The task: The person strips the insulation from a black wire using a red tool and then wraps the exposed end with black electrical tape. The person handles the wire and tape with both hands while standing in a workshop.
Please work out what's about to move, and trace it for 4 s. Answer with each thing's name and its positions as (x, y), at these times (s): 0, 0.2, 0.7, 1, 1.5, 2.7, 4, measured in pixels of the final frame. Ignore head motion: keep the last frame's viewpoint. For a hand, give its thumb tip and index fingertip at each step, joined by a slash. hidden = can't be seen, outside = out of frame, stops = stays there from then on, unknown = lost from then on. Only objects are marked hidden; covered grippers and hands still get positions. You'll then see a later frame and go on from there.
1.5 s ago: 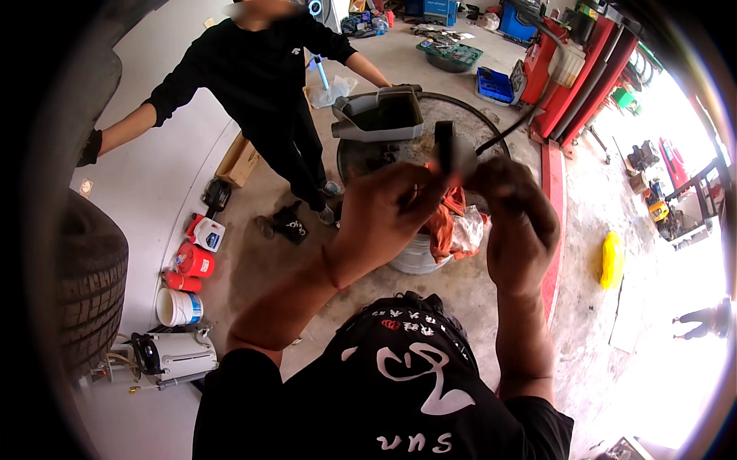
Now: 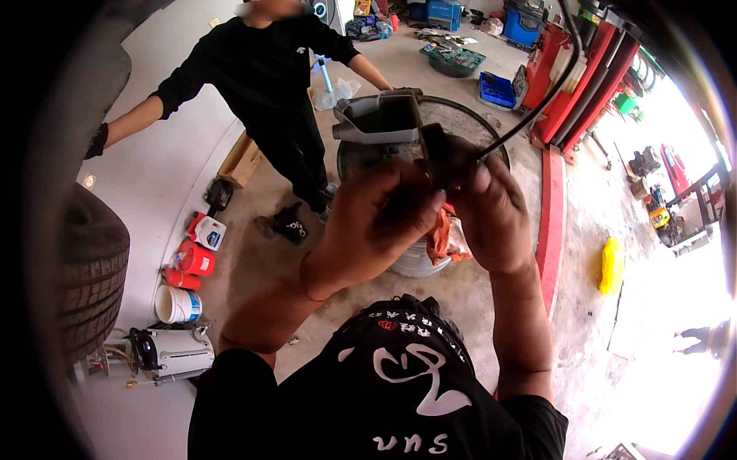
black electrical tape roll: (435, 154) (441, 175) (469, 157) (444, 149) (474, 224) (464, 184) (440, 264)
black wire: (495, 147) (507, 146) (483, 119) (489, 150) (508, 188) (521, 213) (544, 197)
left hand: (434, 204)/(422, 200) (418, 182)/(430, 157) (441, 189)/(447, 175) (433, 174)/(434, 187) (424, 197)/(436, 180) (425, 199)/(441, 171) (431, 258)/(437, 253)
right hand: (454, 177)/(451, 159) (442, 197)/(457, 183) (492, 204)/(487, 149) (479, 198)/(480, 157) (488, 224)/(472, 202) (439, 219)/(457, 202) (482, 214)/(480, 192)

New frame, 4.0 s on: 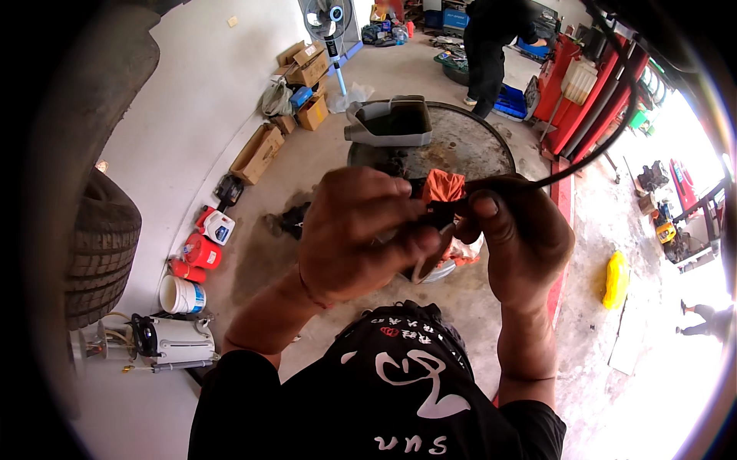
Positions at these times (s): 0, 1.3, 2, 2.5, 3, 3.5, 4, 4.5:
black electrical tape roll: (433, 247) (443, 197) (422, 179) (427, 212) (413, 164) (429, 212) (414, 190) (417, 208)
black wire: (532, 186) (509, 152) (494, 155) (487, 164) (493, 171) (491, 157) (498, 159) (481, 155)
left hand: (425, 244)/(429, 234) (399, 192)/(428, 164) (410, 167)/(414, 146) (405, 202)/(426, 188) (398, 162)/(399, 133) (410, 196)/(431, 179) (401, 172)/(401, 140) (410, 199)/(416, 179)
right hand: (472, 201)/(473, 182) (452, 178)/(455, 171) (450, 180)/(449, 170) (443, 186)/(435, 181) (447, 181)/(449, 174) (446, 173)/(439, 183) (446, 175)/(445, 170) (439, 175)/(431, 184)

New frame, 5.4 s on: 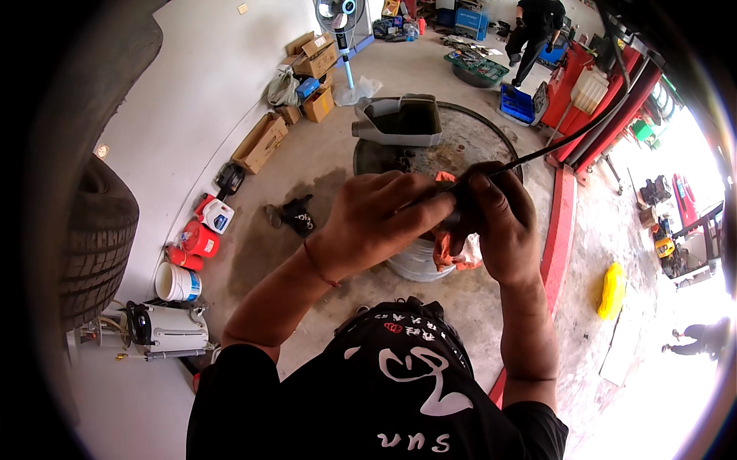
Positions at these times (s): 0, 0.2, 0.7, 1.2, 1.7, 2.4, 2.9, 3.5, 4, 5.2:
black electrical tape roll: (456, 212) (444, 228) (426, 175) (435, 225) (415, 205) (458, 213) (437, 222) (407, 173) (451, 225) (471, 216)
black wire: (509, 166) (506, 172) (512, 194) (489, 166) (517, 208) (531, 171) (523, 173) (531, 205) (526, 181) (504, 170)
left hand: (425, 211)/(449, 197) (424, 212)/(440, 199) (414, 175)/(417, 159) (412, 208)/(434, 195) (411, 191)/(414, 182) (431, 205)/(456, 178) (429, 204)/(428, 185) (409, 155)/(403, 135) (440, 202)/(447, 187) (454, 186)/(452, 184)
right hand: (479, 178)/(464, 185) (462, 189)/(452, 197) (455, 202)/(458, 192) (455, 188)/(450, 203) (445, 201)/(451, 198) (482, 177)/(477, 182) (468, 183)/(461, 189) (462, 213)/(463, 202) (470, 193)/(469, 196) (458, 211)/(461, 199)

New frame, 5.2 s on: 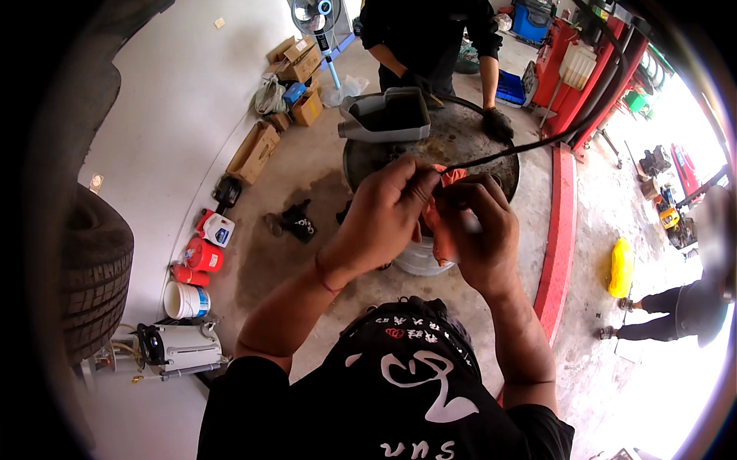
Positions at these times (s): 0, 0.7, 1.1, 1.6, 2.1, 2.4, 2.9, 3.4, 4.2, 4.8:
black electrical tape roll: (458, 212) (453, 209) (460, 200) (469, 221) (477, 242) (489, 250) (507, 250) (484, 179) hidden hidden
black wire: (489, 159) (501, 182) (473, 148) (410, 14) (478, 125) (399, 153) hidden hidden (394, 150) (383, 169)
left hand: (437, 183)/(435, 180) (434, 198)/(442, 185) (430, 178)/(437, 163) (406, 134)/(406, 133) (434, 151)/(448, 150) (433, 174)/(440, 169) (414, 186)/(420, 180) (330, 178)/(349, 182) (372, 189)/(378, 177) (386, 217)/(395, 217)
right hand: (445, 208)/(446, 195) (443, 211)/(448, 198) (450, 197)/(452, 185) (422, 267)/(420, 253) (476, 217)/(462, 209) (496, 213)/(483, 213) (521, 221)/(508, 227) (491, 167)/(491, 170) (464, 200)/(468, 197) (420, 224)/(416, 215)

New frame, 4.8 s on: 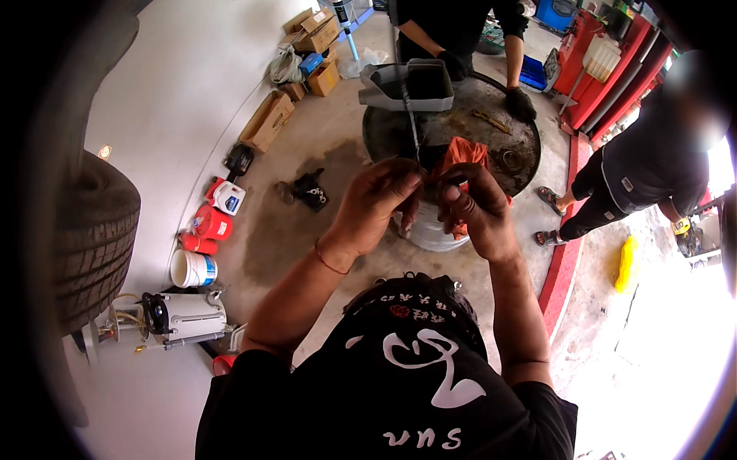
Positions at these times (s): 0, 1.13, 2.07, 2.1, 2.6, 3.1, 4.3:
black wire: (412, 129) (415, 123) (332, 127) (328, 126) (344, 130) (423, 117) (442, 119)
red lighter: (451, 191) (421, 166) (390, 181) (386, 181) (406, 193) (408, 150) (477, 117)
left hand: (414, 178)/(422, 180) (388, 178)/(392, 183) (344, 198)/(351, 174) (342, 197)/(350, 172) (354, 183)/(354, 173) (375, 165)/(379, 162) (405, 165)/(415, 160)
right hand: (448, 188)/(443, 180) (412, 170)/(426, 152) (370, 191)/(388, 189) (367, 189)/(387, 187) (384, 191)/(394, 175) (399, 158)/(418, 135) (454, 126)/(440, 124)

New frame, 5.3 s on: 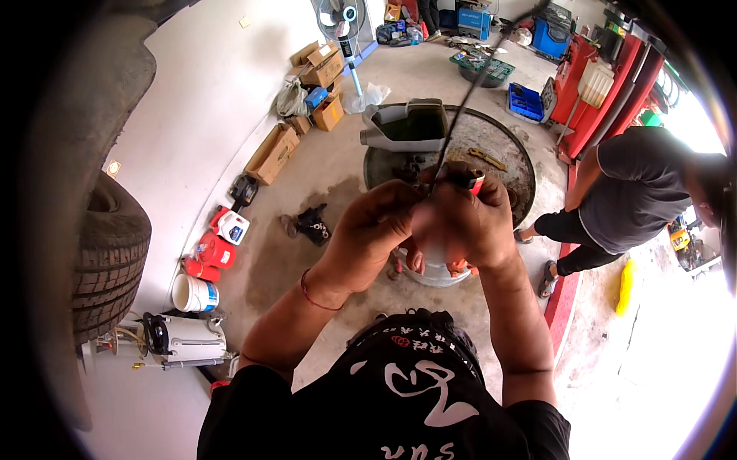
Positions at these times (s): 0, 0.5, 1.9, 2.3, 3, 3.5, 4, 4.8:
black wire: (442, 155) (453, 166) (388, 185) (395, 180) (407, 190) (412, 184) (422, 188) (422, 182)
red lighter: (471, 182) (481, 171) (418, 227) (419, 217) (397, 214) (423, 201) (439, 213) (436, 213)
left hand: (413, 207)/(424, 216) (418, 203)/(440, 213) (398, 234)/(396, 223) (394, 230)/(379, 217) (368, 229)/(362, 223) (373, 222)/(362, 220) (393, 232)/(373, 228) (396, 235)/(390, 225)
right hand: (442, 181)/(432, 173) (454, 175)/(447, 175) (412, 231)/(429, 217) (407, 224)/(425, 206) (388, 223)/(404, 203) (400, 209)/(400, 189) (420, 207)/(410, 214) (407, 216)/(401, 218)

